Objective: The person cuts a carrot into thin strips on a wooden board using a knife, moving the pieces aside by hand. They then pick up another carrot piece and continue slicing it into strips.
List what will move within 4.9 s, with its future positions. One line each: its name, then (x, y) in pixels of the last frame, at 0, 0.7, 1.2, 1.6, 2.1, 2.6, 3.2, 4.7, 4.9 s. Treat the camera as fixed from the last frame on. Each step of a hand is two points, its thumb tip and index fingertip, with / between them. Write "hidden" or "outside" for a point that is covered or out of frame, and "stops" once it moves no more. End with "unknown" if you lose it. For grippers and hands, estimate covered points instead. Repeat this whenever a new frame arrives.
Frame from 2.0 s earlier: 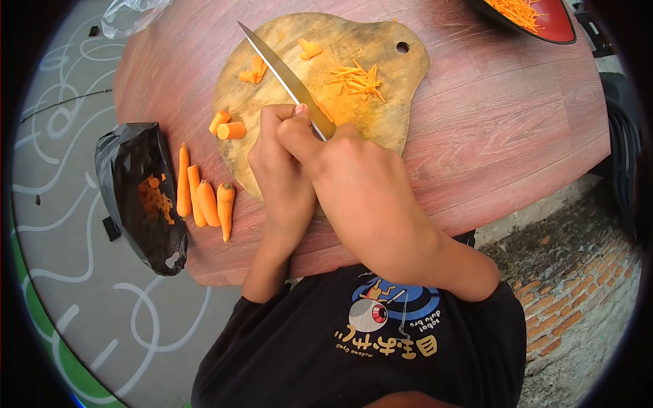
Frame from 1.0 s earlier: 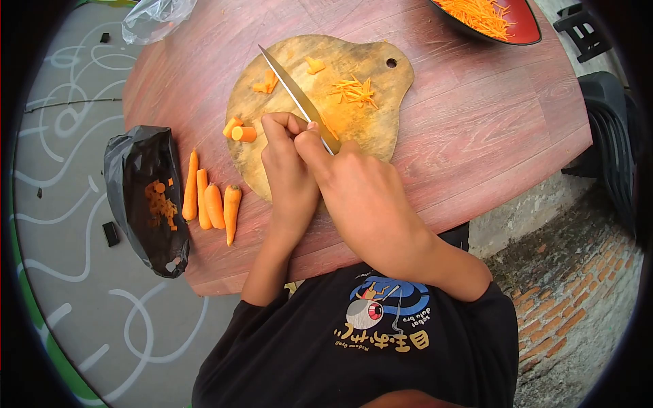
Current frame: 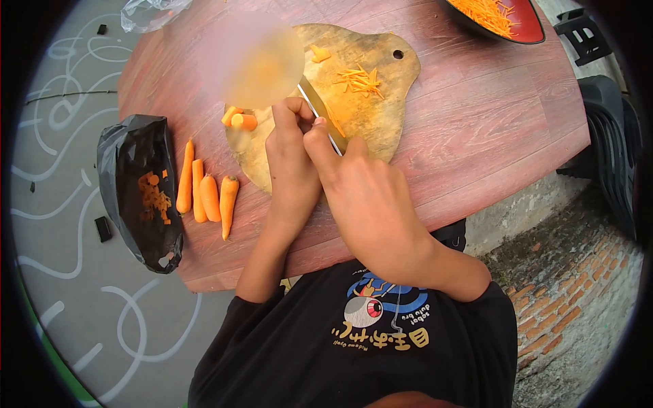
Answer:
large steel kitchen knife: (321, 113) (314, 97) (314, 99) (314, 101) (313, 100) (313, 101) (321, 98) (329, 131) (327, 130)
thin carrot slice: (336, 125) (330, 109) (329, 110) (329, 114) (328, 113) (329, 116) hidden hidden hidden
left hand: (318, 121)/(303, 119) (314, 109)/(300, 110) (315, 110)/(297, 111) (315, 112)/(295, 111) (314, 111)/(296, 111) (322, 113)/(295, 111) (322, 116)/(294, 106) (316, 118)/(290, 100) (316, 118)/(290, 101)
right hand: (338, 167)/(326, 128) (330, 155)/(320, 124) (327, 156)/(317, 125) (328, 158)/(321, 130) (323, 156)/(319, 127) (328, 162)/(324, 127) (330, 137)/(328, 98) (336, 153)/(332, 114) (333, 150)/(329, 113)

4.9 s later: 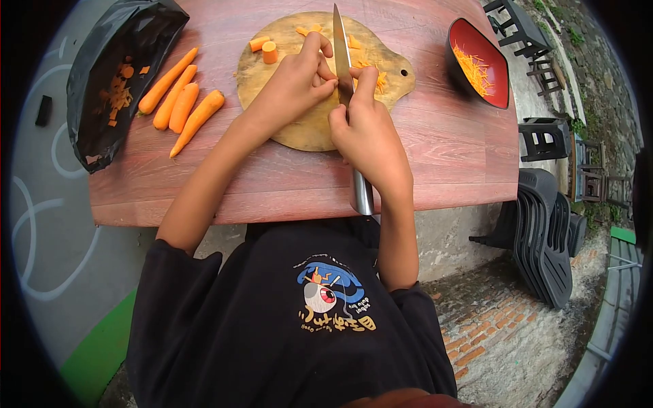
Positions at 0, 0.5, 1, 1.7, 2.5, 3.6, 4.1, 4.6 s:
large steel kitchen knife: (346, 88) (343, 84) (342, 81) (401, 76) (380, 93) (370, 102) stops
left hand: (333, 81)/(327, 56) (333, 81)/(326, 57) (334, 82)/(326, 58) (338, 90)/(348, 55) (388, 83)/(392, 71) (383, 71)/(378, 66) (375, 66)/(386, 63) (372, 66)/(386, 62)
right hand: (343, 103)/(354, 78) (341, 103)/(351, 77) (338, 98)/(348, 74) (397, 94)/(412, 65) (412, 122)/(410, 110) (401, 129)/(395, 123) stops

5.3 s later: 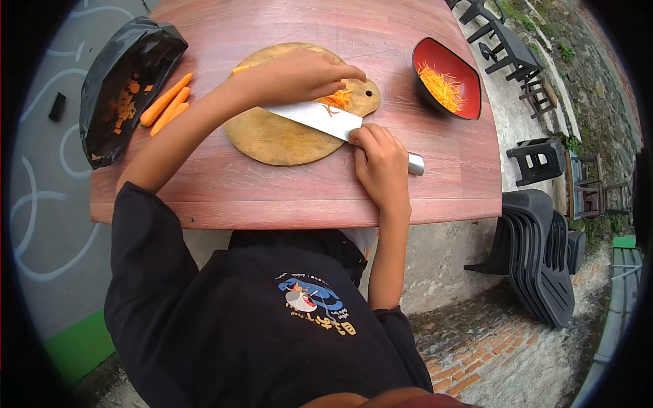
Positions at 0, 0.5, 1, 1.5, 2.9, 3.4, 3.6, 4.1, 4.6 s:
large steel kitchen knife: (333, 121) (328, 126) (322, 134) (320, 137) (318, 135) (319, 134) (319, 134) (339, 187) (397, 180)
small carrot offcut: (322, 69) (322, 69) (322, 69) (322, 69) (323, 76) (312, 66) (304, 75) (256, 125) hidden
left hand: (340, 89)/(359, 78) (331, 113)/(359, 97) (335, 97)/(360, 91) (322, 99)/(342, 96) (317, 77)/(342, 65) (307, 70)/(332, 57) (300, 79)/(326, 65) (256, 135)/(271, 113) (242, 169)/(251, 159)
right hand: (361, 147)/(358, 141) (357, 149)/(353, 144) (351, 155)/(347, 150) (348, 158)/(346, 153) (351, 159)/(348, 150) (350, 157)/(347, 149) (350, 159)/(349, 149) (377, 210)/(378, 202) (414, 213)/(421, 207)

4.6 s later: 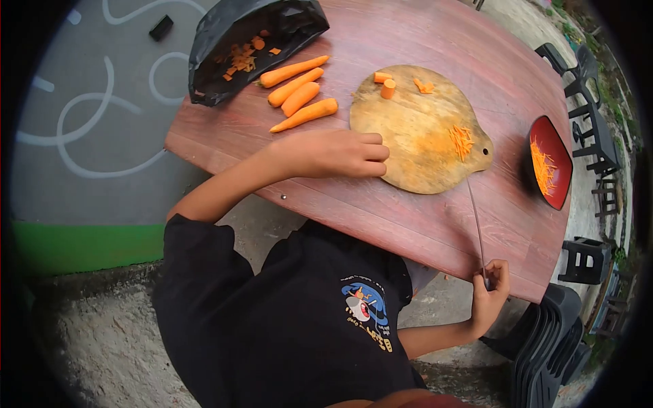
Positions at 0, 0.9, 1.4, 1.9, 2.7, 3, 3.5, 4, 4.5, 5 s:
large steel kitchen knife: (480, 240) (482, 239) (506, 268) (518, 245) (464, 164) (462, 172) (450, 164) (443, 160) (439, 140) (439, 142)
thin carrot slice: (426, 87) (426, 87) (423, 84) (439, 134) (437, 135) (437, 134) (435, 133) (437, 136) hidden hidden
left hand: (358, 174)/(372, 169) (404, 59)/(406, 51) (429, 80)/(439, 77) (440, 133)/(442, 117) (437, 141)/(456, 116) (433, 140)/(464, 112) (429, 137)/(456, 105) (427, 140)/(454, 104) (430, 143)/(452, 108) (420, 147)/(447, 110)
right hand: (480, 274)/(489, 271) (484, 265)/(490, 260) (493, 267)/(494, 268) (486, 258)/(493, 253) (460, 182)/(475, 153) (458, 189)/(475, 162) (443, 178)/(463, 161) (440, 173)/(458, 154) (425, 180)/(441, 156) (422, 186)/(437, 159)

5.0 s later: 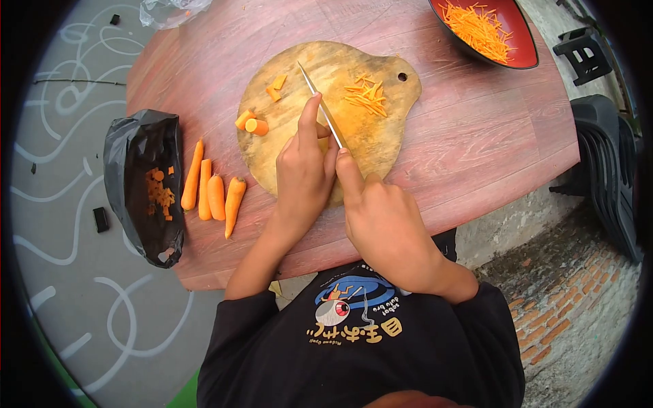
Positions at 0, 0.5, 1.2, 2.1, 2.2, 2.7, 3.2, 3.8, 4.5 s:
large steel kitchen knife: (337, 138) (337, 135) (342, 144) (334, 129) (334, 129) (331, 130) (328, 127) (327, 131) (360, 133)
left hand: (330, 147)/(314, 94) (330, 137)/(312, 95) (329, 144)/(321, 92) (326, 137)/(315, 89) stops
right hand: (357, 197)/(350, 157) (338, 173)/(336, 147) (344, 181)/(337, 148) (330, 167)/(330, 147) (329, 166)/(330, 145) (331, 167)/(328, 145) (328, 168)/(327, 147) (328, 171)/(326, 147) (367, 149)/(361, 114)

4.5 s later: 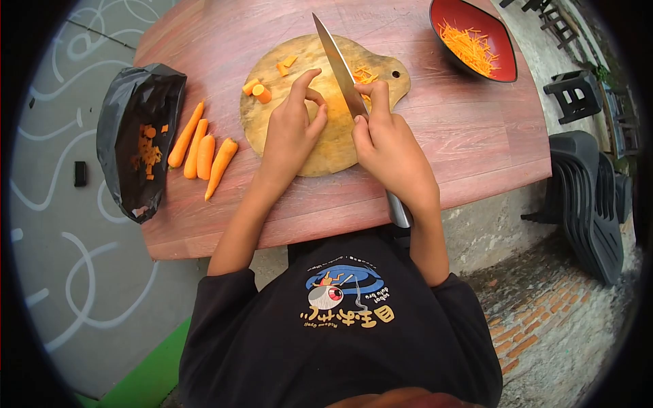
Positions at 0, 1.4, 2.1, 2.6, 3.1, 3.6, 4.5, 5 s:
large steel kitchen knife: (356, 105) (360, 114) (359, 127) (359, 128) (358, 127) (357, 127) (354, 128) (491, 127)
thin carrot slice: (290, 60) (290, 60) (290, 60) (290, 60) (290, 60) (290, 60) (296, 65) (311, 80)
left hand: (322, 108)/(315, 70) (341, 87)/(347, 76) (365, 73)/(363, 70) (367, 73)/(360, 74) (352, 73)/(341, 84) (343, 87)/(342, 86) (292, 69)/(307, 31) (307, 87)/(315, 43)
right hand: (360, 119)/(360, 89) (391, 133)/(393, 112) (403, 142)/(398, 132) (401, 143)/(398, 132) (400, 143)/(397, 133) (398, 142)/(395, 132) (396, 143)/(396, 134) (475, 165)/(485, 152)

